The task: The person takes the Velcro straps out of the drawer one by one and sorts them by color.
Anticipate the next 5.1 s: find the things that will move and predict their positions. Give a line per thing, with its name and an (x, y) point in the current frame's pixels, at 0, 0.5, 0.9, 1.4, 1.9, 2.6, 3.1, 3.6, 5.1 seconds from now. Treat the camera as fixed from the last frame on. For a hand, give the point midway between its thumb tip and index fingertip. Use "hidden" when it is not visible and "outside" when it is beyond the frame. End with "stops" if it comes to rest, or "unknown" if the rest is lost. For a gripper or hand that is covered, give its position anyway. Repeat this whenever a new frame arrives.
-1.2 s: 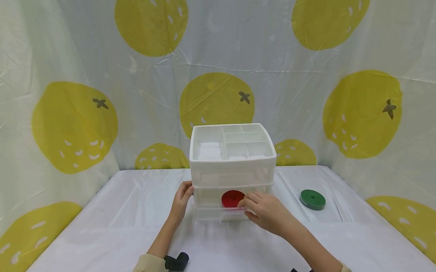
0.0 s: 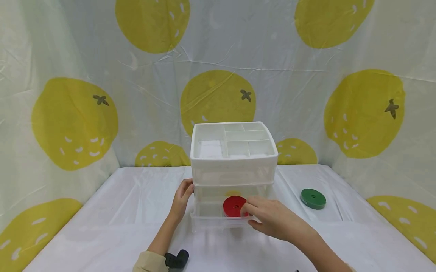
red Velcro roll: (236, 207) (236, 210) (237, 212) (237, 215) (237, 215) (237, 214) (241, 214) (243, 213) (252, 205)
right hand: (252, 222) (253, 226) (254, 229) (254, 232) (246, 214) (245, 213) (249, 222) (249, 221) (254, 212)

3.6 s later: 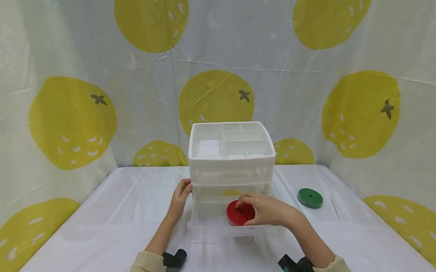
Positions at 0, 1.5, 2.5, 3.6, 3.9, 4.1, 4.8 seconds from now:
red Velcro roll: (240, 212) (250, 204) (262, 195) (280, 188) (281, 188) (284, 186) (295, 189)
right hand: (247, 220) (252, 211) (265, 200) (283, 190) (285, 191) (287, 190) (298, 192)

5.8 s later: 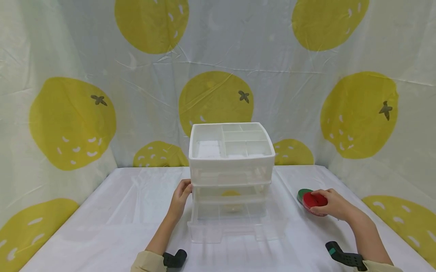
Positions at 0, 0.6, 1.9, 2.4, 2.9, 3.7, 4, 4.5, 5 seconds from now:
red Velcro roll: (315, 202) (322, 210) hidden (325, 216) stops

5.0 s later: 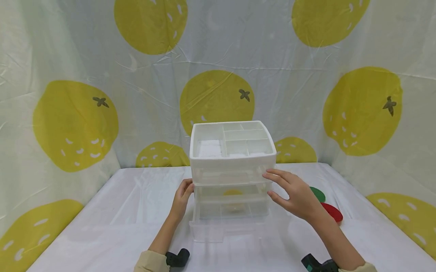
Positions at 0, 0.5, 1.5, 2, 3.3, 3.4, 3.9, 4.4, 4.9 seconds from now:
clear plastic drawer: (235, 216) (235, 216) (235, 216) (235, 216) (234, 211) (234, 209) (234, 200) (233, 196) (233, 193)
right hand: (270, 185) (255, 199) (220, 246) (217, 248) (222, 241) (223, 238) (228, 224) (234, 221) (236, 217)

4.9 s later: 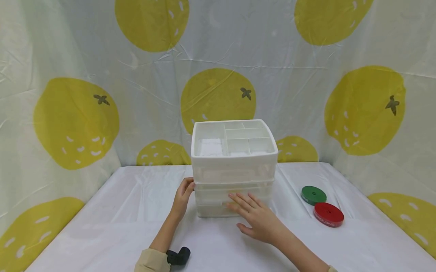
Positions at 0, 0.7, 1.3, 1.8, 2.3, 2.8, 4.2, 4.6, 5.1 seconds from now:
right hand: (237, 216) (241, 212) (242, 211) (242, 208) (242, 200) (242, 201) (243, 201) (244, 200) (242, 205)

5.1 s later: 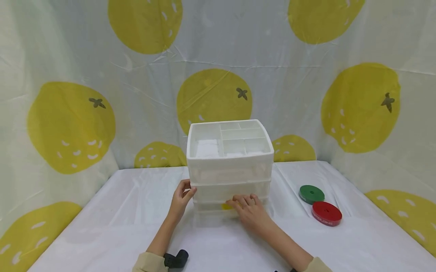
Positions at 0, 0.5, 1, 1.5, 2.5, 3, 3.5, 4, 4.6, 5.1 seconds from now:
clear plastic drawer: (231, 213) (231, 215) (231, 216) (232, 218) (233, 224) (233, 227) (233, 229) (234, 233) stops
yellow Velcro roll: (230, 206) (231, 208) (232, 208) (233, 211) (235, 219) (236, 221) (236, 224) (236, 228) stops
right hand: (239, 205) (240, 215) (239, 214) (239, 221) (242, 234) (240, 234) (241, 240) (239, 245) (239, 247) (238, 242)

